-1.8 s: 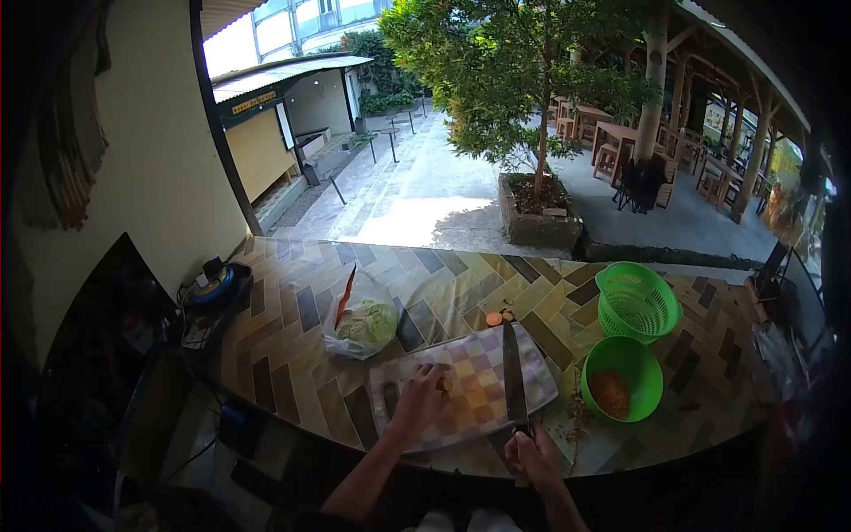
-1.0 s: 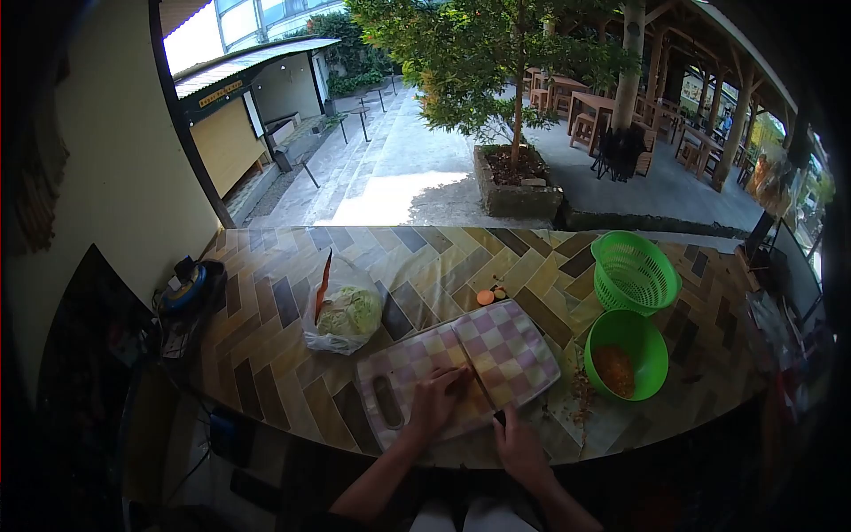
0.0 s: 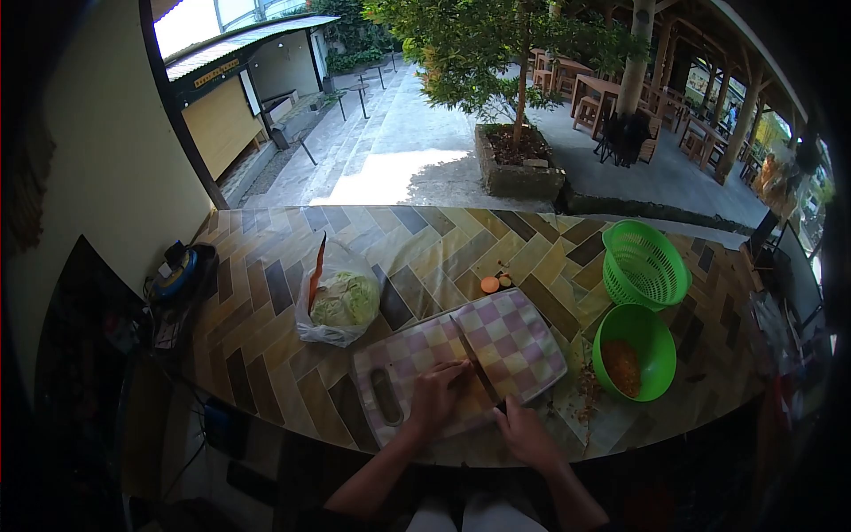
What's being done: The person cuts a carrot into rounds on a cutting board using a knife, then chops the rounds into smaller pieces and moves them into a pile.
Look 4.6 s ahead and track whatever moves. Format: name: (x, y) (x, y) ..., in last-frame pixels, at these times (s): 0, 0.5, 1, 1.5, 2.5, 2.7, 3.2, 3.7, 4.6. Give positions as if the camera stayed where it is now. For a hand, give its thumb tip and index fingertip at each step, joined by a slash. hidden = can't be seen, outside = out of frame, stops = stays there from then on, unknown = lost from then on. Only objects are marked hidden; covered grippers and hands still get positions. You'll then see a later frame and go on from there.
kitchen knife with black handle: (480, 370) (483, 379) (491, 391) (488, 387) (494, 393) (489, 394) (480, 379) (490, 393) (477, 378)
right hand: (494, 411)/(505, 410) (494, 420)/(506, 418) (505, 434)/(517, 434) (502, 427)/(512, 426) (510, 435)/(523, 434) (505, 436)/(518, 435) (493, 420)/(504, 419) (507, 432)/(519, 430) (488, 418)/(499, 415)

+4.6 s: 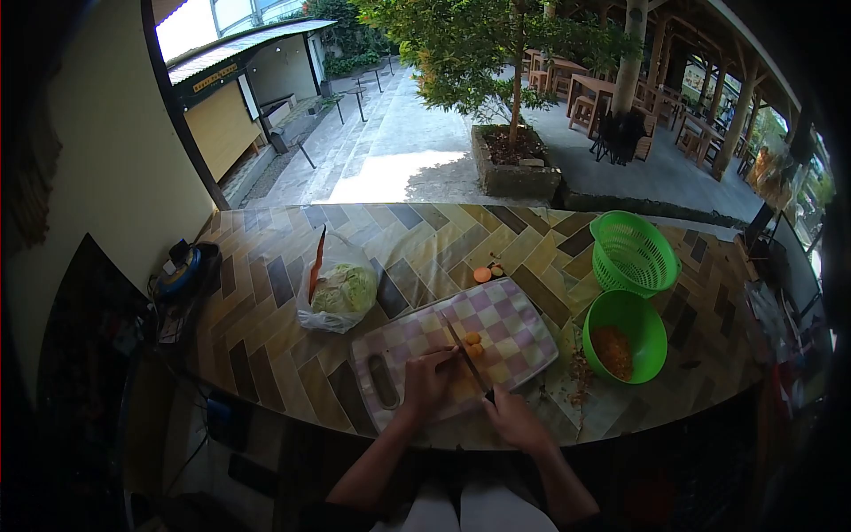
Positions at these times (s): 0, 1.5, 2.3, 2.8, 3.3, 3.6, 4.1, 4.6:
right hand: (481, 399)/(492, 398) (489, 413)/(499, 408) (489, 405)/(498, 401) (487, 411)/(496, 408) (475, 397)/(485, 396) (465, 383)/(476, 382) (474, 400)/(485, 399) (480, 404)/(492, 406)

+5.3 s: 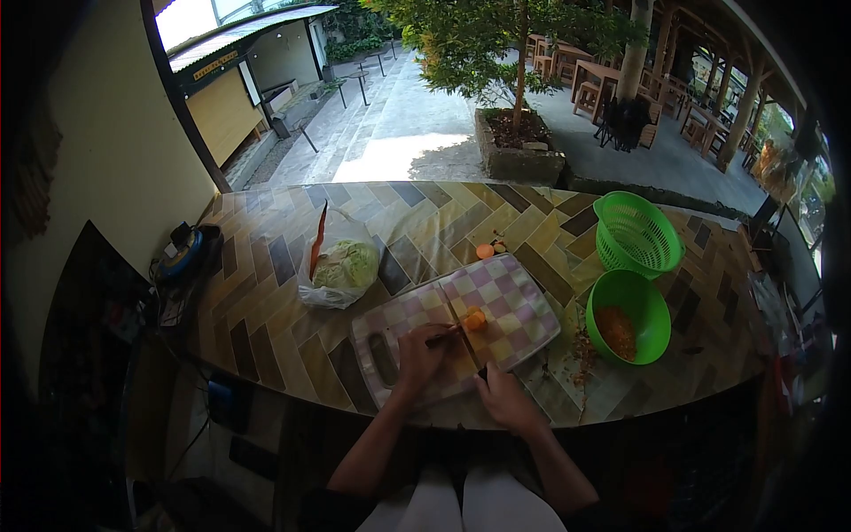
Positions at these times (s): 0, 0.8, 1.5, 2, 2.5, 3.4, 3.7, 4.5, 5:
kitchen knife with black handle: (464, 336) (467, 341) (461, 335) (456, 329) (480, 356) (467, 352) (460, 335) (484, 343) (479, 355)
right hand: (473, 376)/(484, 377) (479, 380)/(489, 382) (468, 372)/(481, 373) (461, 359)/(472, 359) (493, 395)/(507, 396) (477, 390)/(489, 392) (470, 374)/(482, 375) (504, 393)/(507, 381) (500, 405)/(510, 406)

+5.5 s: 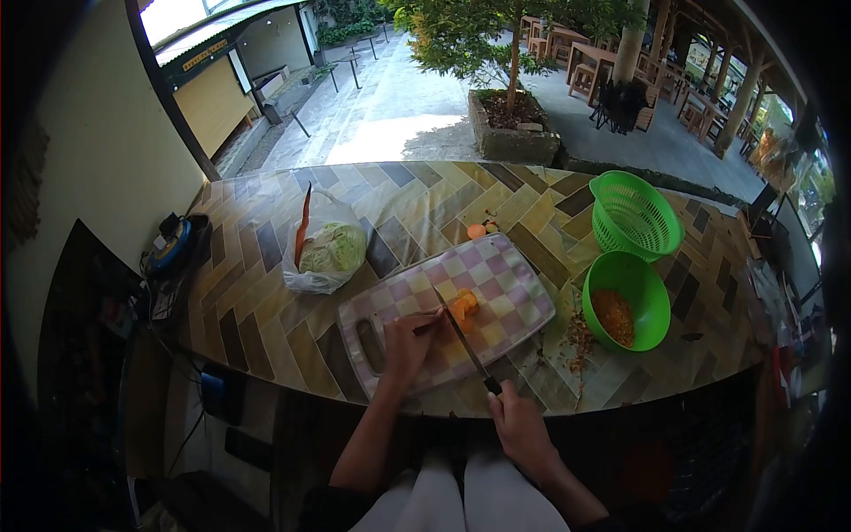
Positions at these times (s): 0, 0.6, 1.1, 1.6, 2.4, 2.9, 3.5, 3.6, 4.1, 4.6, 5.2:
kitchen knife with black handle: (467, 344) (454, 333) (447, 315) (452, 332) (510, 323) (467, 353) (465, 330) (479, 317) (464, 324) (454, 327) (451, 321)
carrot piece: (443, 315) (439, 313) (440, 315) (439, 315) (455, 304) (422, 298) (418, 340) (422, 341) (433, 326) (438, 323) (438, 321)
pile of carrot rounds: (464, 307) (464, 307) (464, 307) (464, 307) (464, 307) (464, 307) (464, 307) (477, 291) (485, 289) stops
left hand: (440, 317)/(440, 309) (437, 316)/(438, 309) (438, 318)/(439, 309) (432, 322)/(437, 308) (458, 310)/(460, 298) (421, 299)/(419, 294) (424, 339)/(424, 330) (425, 341)/(424, 332) (436, 324)/(435, 316) stops
right hand: (491, 396)/(500, 399) (472, 379)/(487, 388) (460, 353)/(471, 364) (463, 367)/(476, 373) (523, 377)/(523, 394) (497, 398)/(504, 409) (490, 370)/(500, 373) (498, 357)/(508, 360) (489, 371)/(495, 373) (473, 369)/(482, 362) (468, 360)/(477, 350)

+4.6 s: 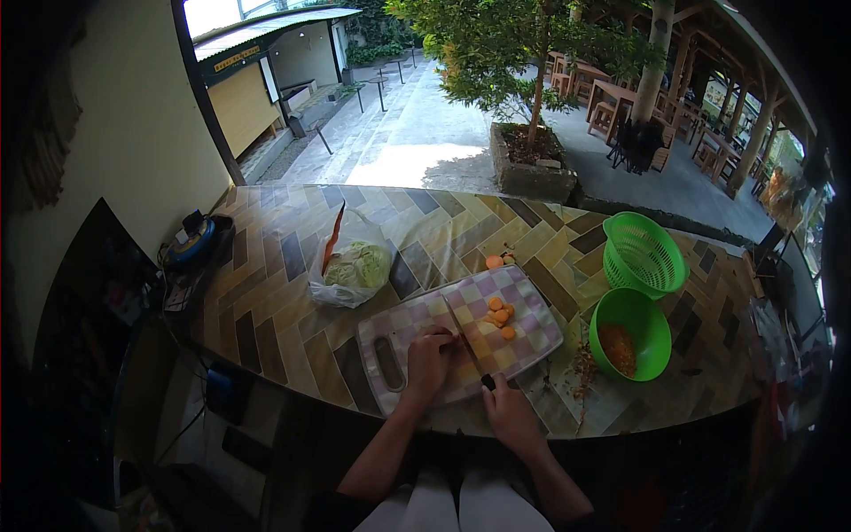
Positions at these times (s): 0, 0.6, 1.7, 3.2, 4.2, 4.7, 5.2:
right hand: (484, 389)/(493, 384) (480, 380)/(488, 372) (472, 385)/(484, 379) stops

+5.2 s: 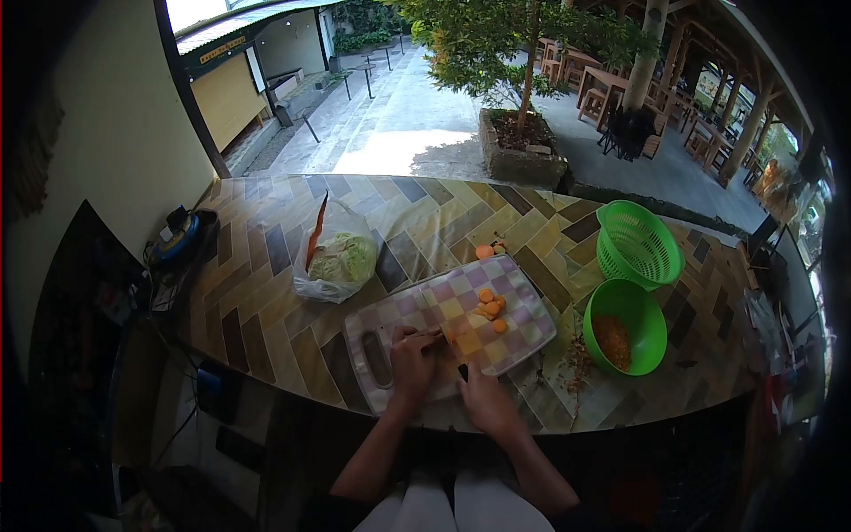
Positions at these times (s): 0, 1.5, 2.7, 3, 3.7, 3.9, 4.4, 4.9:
kitchen knife with black handle: (448, 339) (446, 342) (446, 339) (443, 340) (453, 341) (450, 352) (459, 375) (459, 369)
left hand: (434, 347)/(439, 335) (435, 347)/(438, 335) (436, 346)/(436, 336) (435, 345)/(435, 335) (433, 343)/(433, 335) (420, 335)/(417, 322) (454, 365)/(460, 356) (427, 348)/(427, 339)
right hand: (458, 381)/(471, 376) (459, 382)/(470, 377) (456, 378)/(466, 375) (456, 381)/(466, 375) (471, 385)/(483, 370) (477, 395)/(490, 381) (486, 410)/(495, 392) (481, 407)/(489, 399)

